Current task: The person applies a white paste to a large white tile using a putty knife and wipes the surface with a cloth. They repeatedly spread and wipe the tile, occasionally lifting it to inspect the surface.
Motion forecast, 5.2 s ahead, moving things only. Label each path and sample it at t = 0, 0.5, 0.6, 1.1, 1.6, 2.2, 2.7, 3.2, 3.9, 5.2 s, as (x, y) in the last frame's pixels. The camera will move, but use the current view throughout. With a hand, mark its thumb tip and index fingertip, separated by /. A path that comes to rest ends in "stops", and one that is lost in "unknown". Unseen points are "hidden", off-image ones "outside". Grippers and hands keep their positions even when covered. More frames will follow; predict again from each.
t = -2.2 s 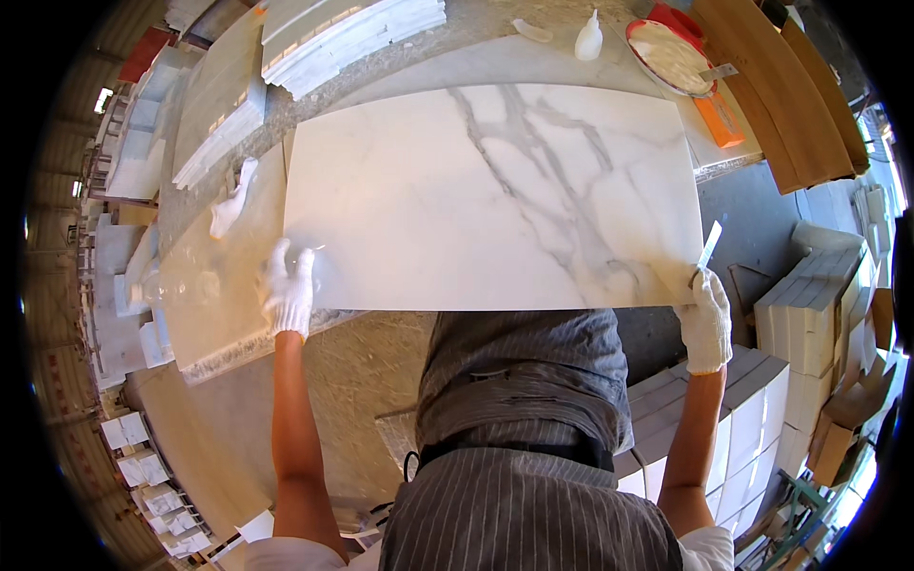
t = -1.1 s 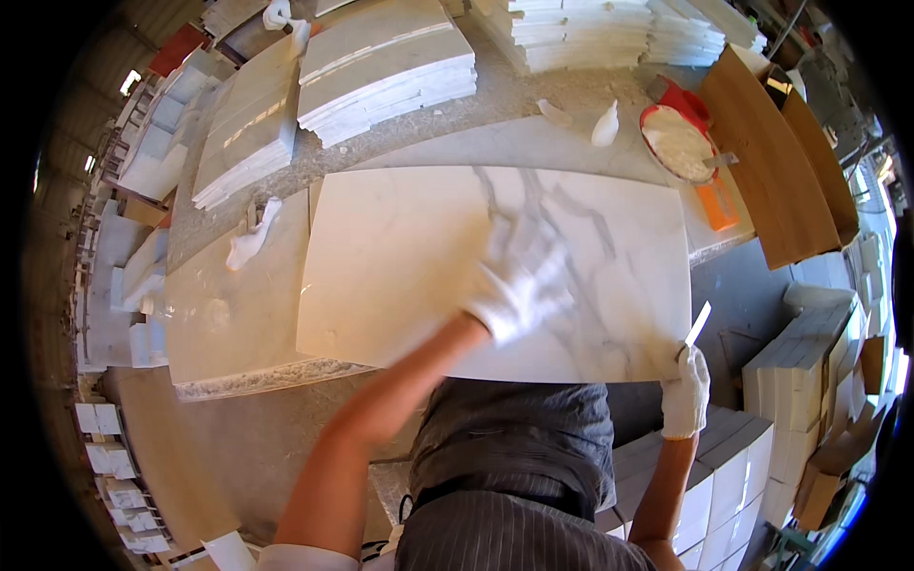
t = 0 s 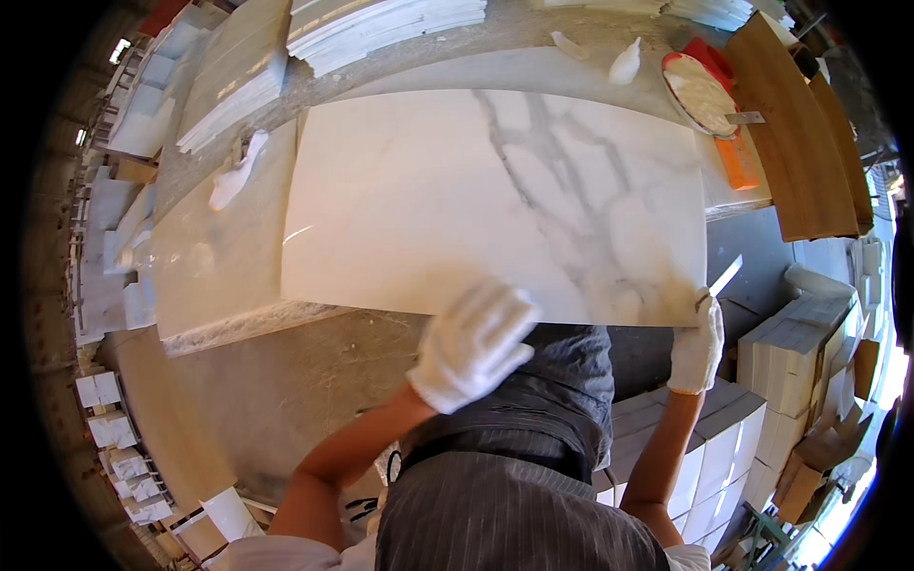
flat metal putty blade: (724, 278) (718, 280) (717, 280) (733, 295) (613, 258) (511, 271) (497, 274) (642, 264) (692, 234) (688, 106)
small white squeeze bottle: (626, 64) (626, 64) (626, 64) (626, 64) (626, 64) (626, 64) (626, 64) (626, 64) (626, 64) (514, 143)
left hand: (526, 353)/(531, 312) (445, 314)/(437, 267) (449, 318)/(435, 263) (554, 351)/(556, 297) (540, 332)/(538, 311) (536, 296)/(534, 294) (512, 292)/(515, 288) (534, 318)/(506, 314) (601, 98)/(594, 57) (518, 170)/(502, 134)
right hand: (714, 300)/(699, 289) (704, 302)/(692, 293) (703, 303)/(691, 294) (721, 316)/(710, 307) (619, 304)/(615, 278) (534, 323)/(542, 269) (533, 322)/(542, 266) (629, 298)/(624, 287) (697, 272)/(704, 239) (709, 123)/(703, 115)

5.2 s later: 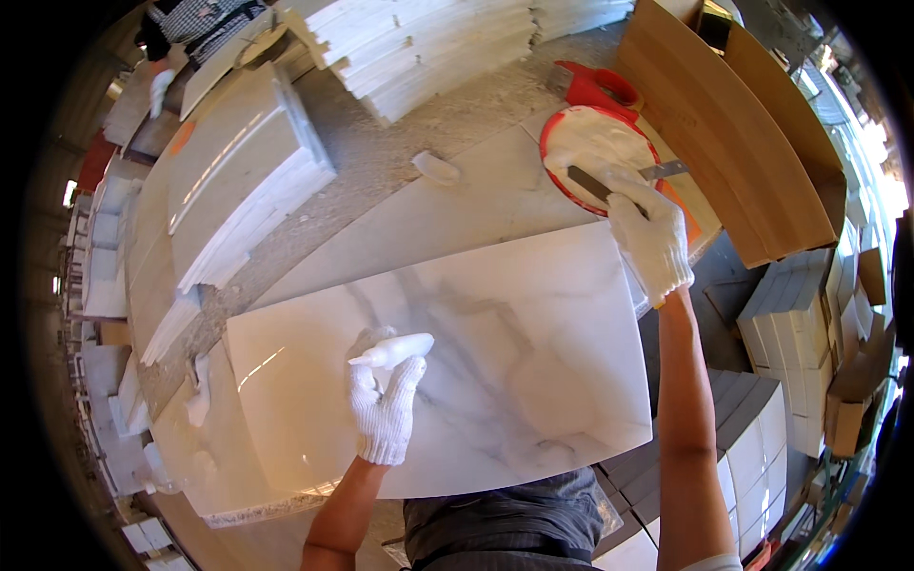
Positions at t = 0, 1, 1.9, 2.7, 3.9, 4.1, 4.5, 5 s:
flat metal putty blade: (590, 184) (386, 430) (357, 316) (362, 346) (334, 322) (341, 325) stops
small white squeeze bottle: (397, 350) (277, 432) (282, 434) (272, 419) (279, 413) stops
left hand: (415, 364)/(386, 334) (294, 426)/(285, 419) (302, 433)/(293, 425) (292, 416)/(283, 408) (302, 410)/(271, 400) stops
right hand: (620, 199)/(611, 185) (416, 439)/(411, 420) (382, 329)/(382, 311) (384, 362)/(377, 358) (359, 339)/(342, 319) (368, 343)/(350, 324) (373, 345)/(354, 321) (377, 351)/(358, 330)

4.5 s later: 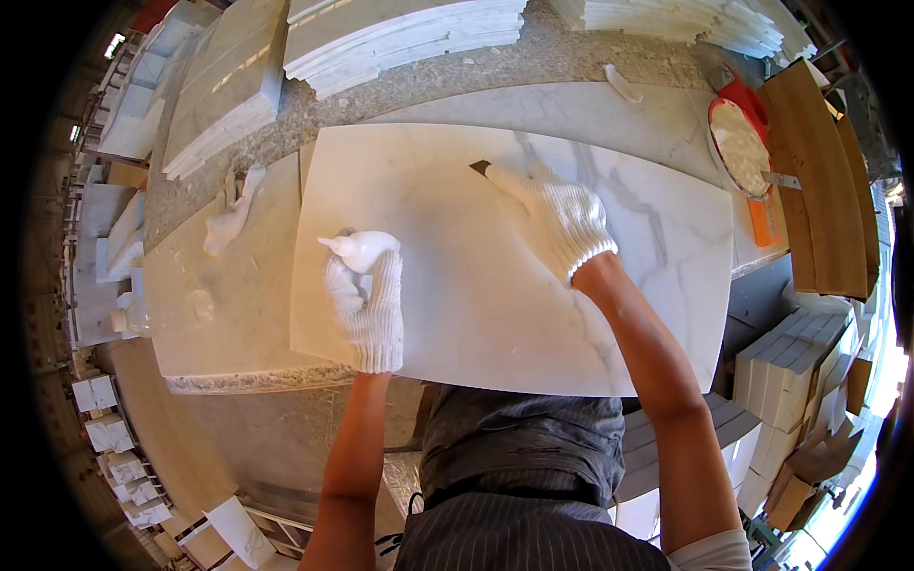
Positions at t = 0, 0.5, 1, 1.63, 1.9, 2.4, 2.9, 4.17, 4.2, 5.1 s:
flat metal putty blade: (486, 170) (488, 172) (481, 168) (486, 184) (512, 208) (529, 252) (525, 251) (546, 242) (547, 243) (530, 237)
small white squeeze bottle: (363, 247) (363, 247) (361, 245) (356, 249) (361, 240) (421, 166) (397, 175) (418, 156) (419, 157) (409, 160)
left hand: (392, 256)/(352, 233) (394, 256)/(353, 233) (389, 254)/(353, 235) (380, 256)/(353, 237) (384, 248)/(362, 225) (416, 177)/(411, 150) (420, 177)/(417, 159) (419, 168)/(408, 139) (419, 167)/(408, 138) (422, 167)/(420, 138)
right hand: (515, 205)/(499, 176) (516, 214)/(499, 186) (514, 210)/(495, 182) (513, 223)/(496, 194) (538, 260)/(531, 209) (551, 298)/(548, 259) (552, 298)/(545, 256) (567, 282)/(567, 242) (567, 282)/(567, 242) (557, 292)/(549, 255)

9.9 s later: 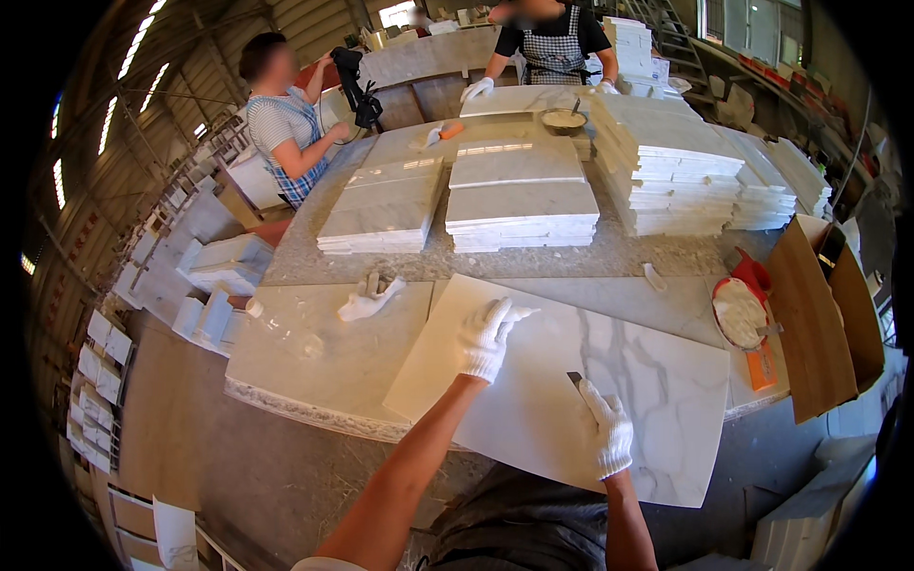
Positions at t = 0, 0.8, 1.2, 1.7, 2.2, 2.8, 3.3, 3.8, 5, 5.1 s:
small white squeeze bottle: (516, 314) (515, 314) (519, 315) (522, 316) (524, 315) (525, 316) (525, 317) (525, 316) (494, 308) (481, 308)
left hand: (509, 322)/(509, 301) (506, 321)/(509, 303) (506, 321)/(514, 302) (503, 321)/(515, 301) (507, 319)/(515, 300) (506, 320)/(516, 301) (509, 320)/(515, 302) (508, 321)/(514, 303) (497, 316)/(493, 297) (488, 319)/(480, 301)

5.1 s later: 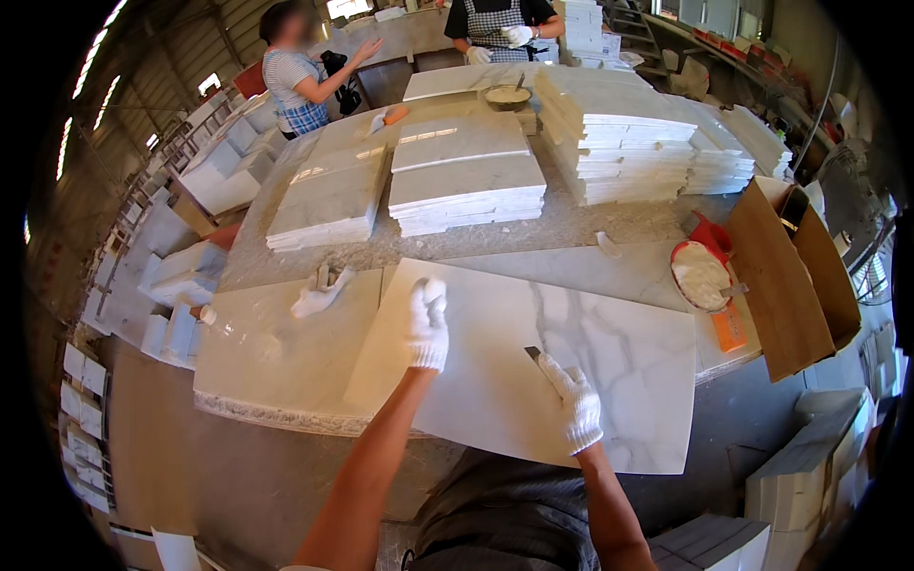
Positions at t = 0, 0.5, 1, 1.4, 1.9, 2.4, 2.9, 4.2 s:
flat metal putty blade: (536, 355) (536, 363) (492, 445) (468, 477) (543, 383) (461, 482) (473, 461) (517, 424)
small white squeeze bottle: (430, 291) (379, 338) (376, 346) (376, 346) (380, 344) (375, 350) (370, 351) (318, 370)
left hand: (438, 302)/(428, 284) (394, 348)/(369, 333) (394, 357)/(372, 342) (395, 354)/(369, 339) (395, 353)/(373, 340) (391, 356)/(369, 344) (383, 355)/(378, 348) (334, 375)/(323, 369)
right hand: (552, 388)/(546, 359) (550, 400)/(547, 369) (509, 473)/(506, 445) (487, 498)/(482, 467) (544, 413)/(541, 399) (477, 492)/(471, 481) (489, 472)/(482, 463) (520, 434)/(521, 424)

